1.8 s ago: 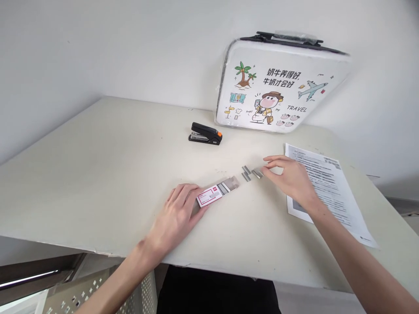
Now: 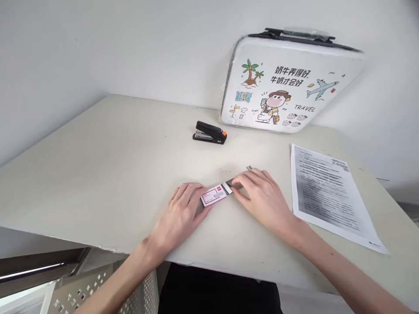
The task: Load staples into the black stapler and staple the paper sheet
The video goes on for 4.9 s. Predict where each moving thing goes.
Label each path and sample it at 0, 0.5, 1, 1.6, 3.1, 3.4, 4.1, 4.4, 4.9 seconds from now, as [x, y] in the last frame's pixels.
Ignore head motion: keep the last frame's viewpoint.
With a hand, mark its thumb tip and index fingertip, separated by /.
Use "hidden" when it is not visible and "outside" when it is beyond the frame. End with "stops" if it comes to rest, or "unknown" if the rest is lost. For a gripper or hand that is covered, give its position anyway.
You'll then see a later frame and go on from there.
red and white staple box: [215, 194] [215, 194] [216, 194] [222, 195] [275, 268] [273, 300] hidden hidden outside
silver staple strip: hidden [230, 183] [240, 181] [261, 175] [265, 181] stops
left hand: [209, 205]/[210, 193] [209, 204]/[211, 193] [209, 204]/[210, 193] [206, 201]/[211, 189] [214, 235]/[216, 214] [208, 246]/[213, 223] outside outside outside
right hand: [238, 186]/[235, 190] [239, 181]/[239, 188] [250, 177]/[252, 186] [272, 171]/[272, 177] [290, 256]/[266, 242] [267, 273]/[246, 258] outside outside outside

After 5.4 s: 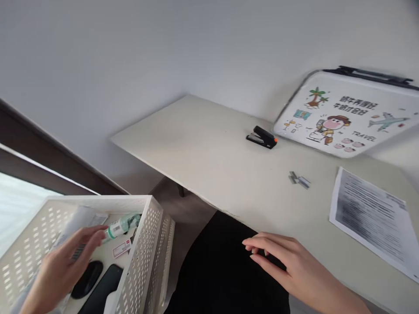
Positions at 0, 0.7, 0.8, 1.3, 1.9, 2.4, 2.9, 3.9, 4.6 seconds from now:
bunch of staple strips: [298, 180] [298, 180] [298, 180] [299, 170] [293, 163] [290, 163] [291, 160] [297, 161] [302, 161]
right hand: [256, 257]/[244, 251] [352, 217]/[347, 205] [354, 219]/[357, 206] [346, 216]/[354, 202] [357, 217]/[356, 206] [360, 219]/[355, 209] [366, 218]/[359, 208] [375, 220]/[380, 215] [378, 221]/[379, 214]

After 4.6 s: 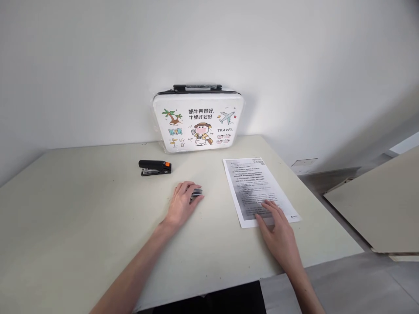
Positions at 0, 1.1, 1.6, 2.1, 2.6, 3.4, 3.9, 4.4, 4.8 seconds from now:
black stapler with orange button: [155, 167] [155, 167] [155, 167] [155, 167] [155, 167] [155, 167] [157, 167] [157, 165] [167, 169]
bunch of staple strips: [196, 193] [170, 193] [157, 192] [148, 192] [148, 193] [144, 197] stops
left hand: [200, 195]/[201, 190] [175, 192]/[176, 190] [166, 190]/[166, 190] [156, 190]/[155, 190] [153, 190]/[154, 191] [164, 194]/[164, 183] [161, 167]/[158, 158] [160, 166]/[155, 162] [172, 171]/[166, 165]

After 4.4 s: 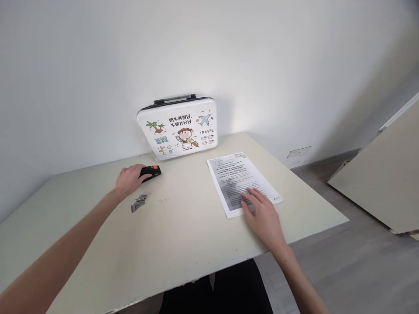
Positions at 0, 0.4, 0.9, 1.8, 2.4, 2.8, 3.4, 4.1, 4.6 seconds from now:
black stapler with orange button: [148, 173] [155, 174] [159, 185] [198, 236] [229, 201] [222, 199] [222, 199] [207, 186] [181, 168]
printed paper sheet: [240, 181] [240, 181] [230, 185] [171, 221] [173, 219] [171, 223] [143, 236] stops
bunch of staple strips: [139, 203] [139, 203] [139, 203] [139, 203] [139, 203] [139, 203] [133, 205] [133, 189] [148, 176]
left hand: [150, 173]/[147, 171] [158, 175]/[154, 171] [162, 190]/[158, 186] [199, 248]/[189, 220] [170, 251]/[176, 224] [162, 251]/[168, 228] [140, 206]/[141, 198] [137, 189]/[139, 186] [152, 179]/[154, 174]
right hand: [245, 202]/[242, 195] [245, 203]/[242, 195] [241, 206]/[235, 201] [206, 241]/[207, 234] [230, 207]/[238, 207] [225, 203]/[229, 199] [224, 204]/[228, 199] [211, 190]/[217, 186] [185, 171]/[189, 168]

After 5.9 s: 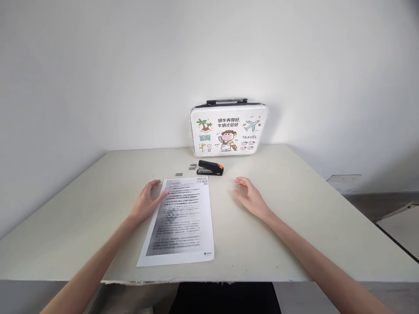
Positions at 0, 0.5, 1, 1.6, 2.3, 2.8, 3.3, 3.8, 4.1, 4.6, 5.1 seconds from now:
black stapler with orange button: [210, 168] [210, 168] [210, 168] [210, 168] [204, 169] [204, 168] [204, 168] [203, 168] [220, 169] [252, 205] [255, 210]
silver staple strip: [179, 174] [179, 174] [179, 174] [179, 174] [179, 174] [179, 174] [179, 174] [180, 170] [186, 187] hidden hidden
left hand: [168, 191]/[160, 182] [171, 217]/[165, 193] [164, 207]/[161, 197] [160, 206]/[158, 198] [161, 206]/[159, 200] [160, 205]/[159, 200] [178, 175]/[177, 173] [183, 168]/[182, 170] [190, 178]/[190, 186] [236, 208]/[233, 199] [240, 210]/[239, 209]
right hand: [234, 191]/[236, 180] [246, 225]/[244, 212] [252, 232]/[249, 217] [222, 188]/[226, 173] [222, 184]/[217, 169] [235, 190]/[227, 179] [236, 185]/[230, 183] [208, 172]/[208, 163] [225, 171]/[225, 167] [260, 205]/[256, 201] [270, 200]/[259, 198]

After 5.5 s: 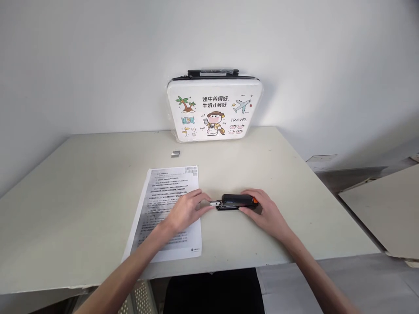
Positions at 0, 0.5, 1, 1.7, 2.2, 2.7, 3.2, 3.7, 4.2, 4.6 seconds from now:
black stapler with orange button: [238, 201] [239, 203] [238, 203] [224, 206] [224, 206] [224, 206] [224, 206] [240, 204] [240, 203] [234, 204]
silver staple strip: hidden [172, 198] [189, 209] [212, 203] [212, 205] [211, 205] [209, 204] hidden hidden hidden
left hand: [214, 207]/[213, 204] [182, 198]/[188, 194] [189, 194]/[204, 193] [182, 199]/[185, 190] [188, 205]/[193, 203] [189, 206]/[194, 205] [189, 207]/[194, 207] [205, 221]/[210, 204] [219, 221]/[231, 208] [194, 183]/[202, 179]
right hand: [242, 207]/[242, 197] [243, 207]/[243, 198] [246, 207]/[248, 192] [221, 205]/[215, 206] [220, 203]/[219, 207] [219, 202]/[218, 207] [218, 204]/[216, 206] [247, 188]/[238, 190] [255, 185]/[241, 188] [244, 191]/[237, 198]

